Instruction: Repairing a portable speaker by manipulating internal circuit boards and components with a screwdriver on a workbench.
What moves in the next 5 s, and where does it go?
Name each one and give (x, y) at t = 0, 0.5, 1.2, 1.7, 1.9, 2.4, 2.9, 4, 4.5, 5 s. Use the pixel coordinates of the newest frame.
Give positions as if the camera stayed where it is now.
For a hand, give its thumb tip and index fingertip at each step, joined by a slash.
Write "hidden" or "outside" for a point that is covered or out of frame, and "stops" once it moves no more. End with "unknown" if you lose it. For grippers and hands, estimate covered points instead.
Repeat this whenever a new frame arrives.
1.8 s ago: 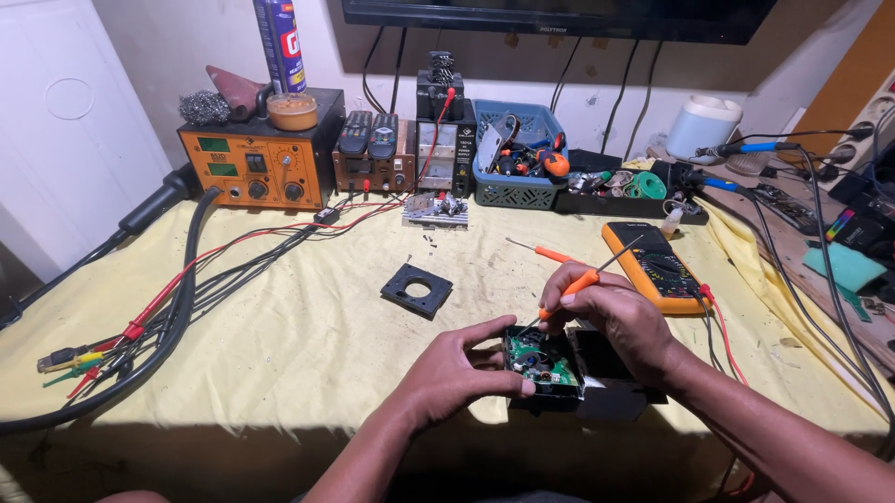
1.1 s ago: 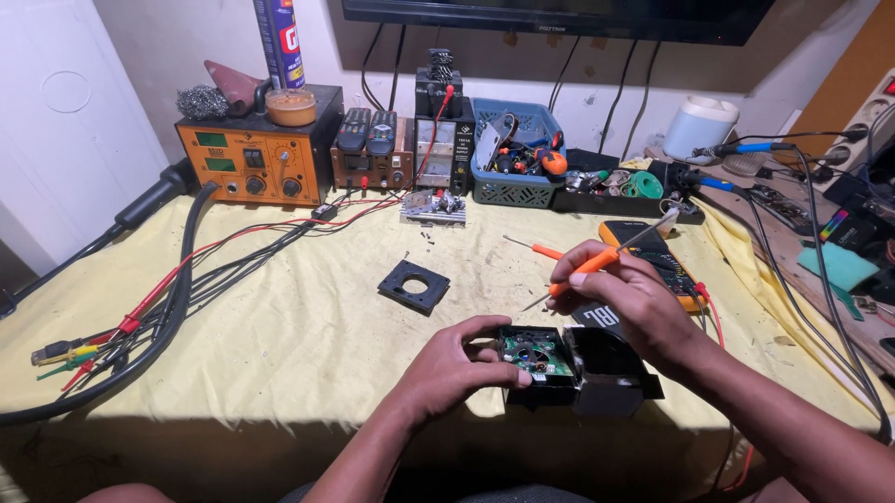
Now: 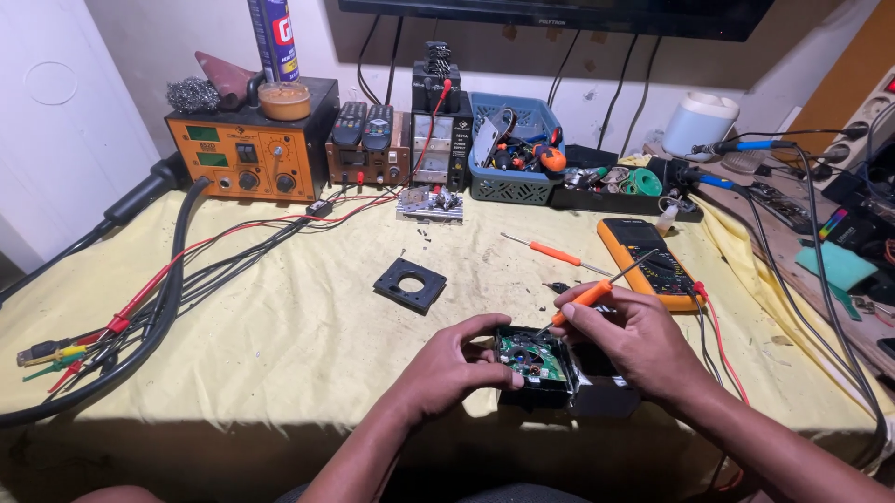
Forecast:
orange-handled screwdriver: (589, 296) (592, 311) (594, 283) (599, 344) (603, 346) (597, 333) (597, 299) (620, 337) (607, 326) (603, 308)
right hand: (568, 307)/(556, 308) (570, 325)/(551, 331) (578, 295)/(559, 311) (581, 350)/(549, 343) (580, 356)/(550, 343) (577, 348)/(546, 336) (578, 314)/(552, 314) (603, 350)/(566, 336) (590, 344)/(554, 335) (584, 324)/(558, 326)

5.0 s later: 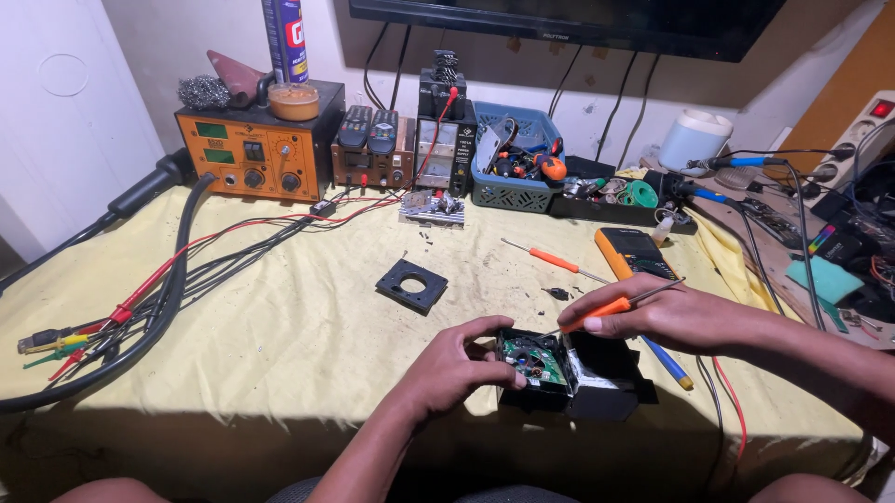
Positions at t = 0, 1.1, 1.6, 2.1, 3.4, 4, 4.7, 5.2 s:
orange-handled screwdriver: (603, 312) (598, 312) (598, 309) (588, 303) (584, 314) (582, 322) (577, 335) (586, 328)
left hand: (519, 384)/(519, 327) (525, 379)/(515, 322) (528, 373)/(519, 323) (531, 386)/(506, 325) (539, 404)/(512, 327) stops
right hand: (584, 326)/(558, 328) (581, 326)/(557, 327) (579, 323)/(558, 323) (565, 315)/(552, 322) (562, 328)/(558, 336) (559, 336)/(555, 343) (552, 347)/(545, 344) (563, 337)/(548, 338)

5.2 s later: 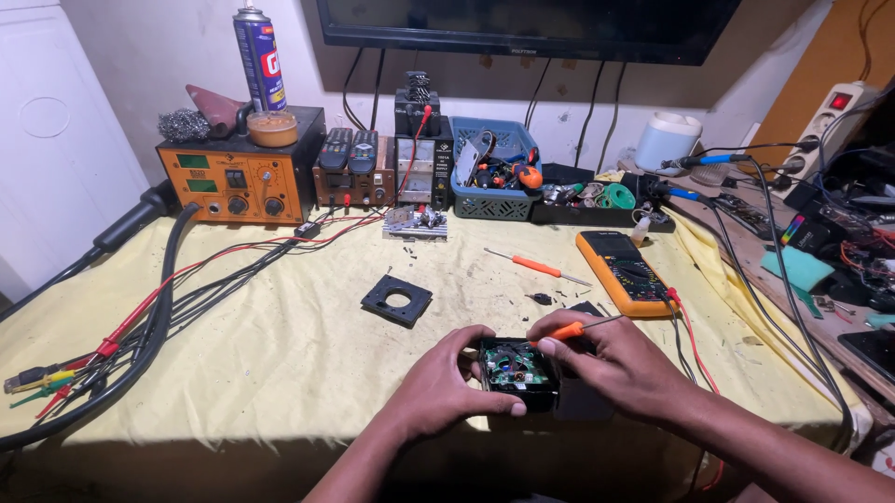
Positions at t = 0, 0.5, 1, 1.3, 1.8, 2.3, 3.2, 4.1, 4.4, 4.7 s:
orange-handled screwdriver: (564, 333) (566, 339) (620, 282) (561, 371) (548, 396) (544, 408) (567, 404) (552, 408) (564, 392) (552, 399)
left hand: (522, 409)/(496, 339) (522, 406)/(494, 340) (520, 402)/(492, 332) (521, 404)/(490, 332) (516, 410)/(494, 330) (511, 413)/(497, 326) (510, 412)/(498, 319) (508, 416)/(497, 322) stops
right hand: (542, 343)/(529, 345) (544, 346)/(529, 346) (597, 281)/(569, 305) (539, 386)/(532, 393) (539, 408)/(531, 402) (530, 419)/(513, 385) (542, 413)/(535, 394) (539, 417)/(524, 389) (542, 396)/(531, 400) (546, 409)/(525, 384)

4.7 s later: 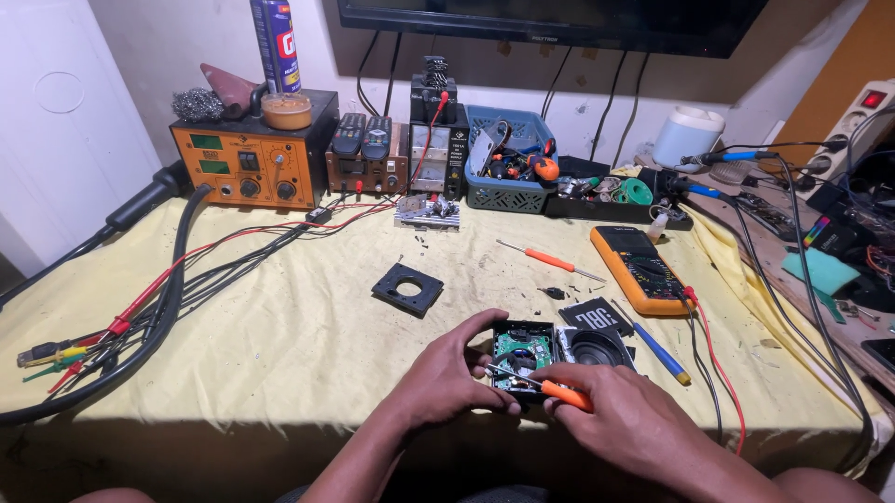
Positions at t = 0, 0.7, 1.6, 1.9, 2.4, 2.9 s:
right hand: (557, 404)/(536, 378) (544, 407)/(532, 386) (543, 401)/(534, 381) (539, 404)/(527, 374) (542, 404)/(525, 381) (540, 411)/(526, 374)

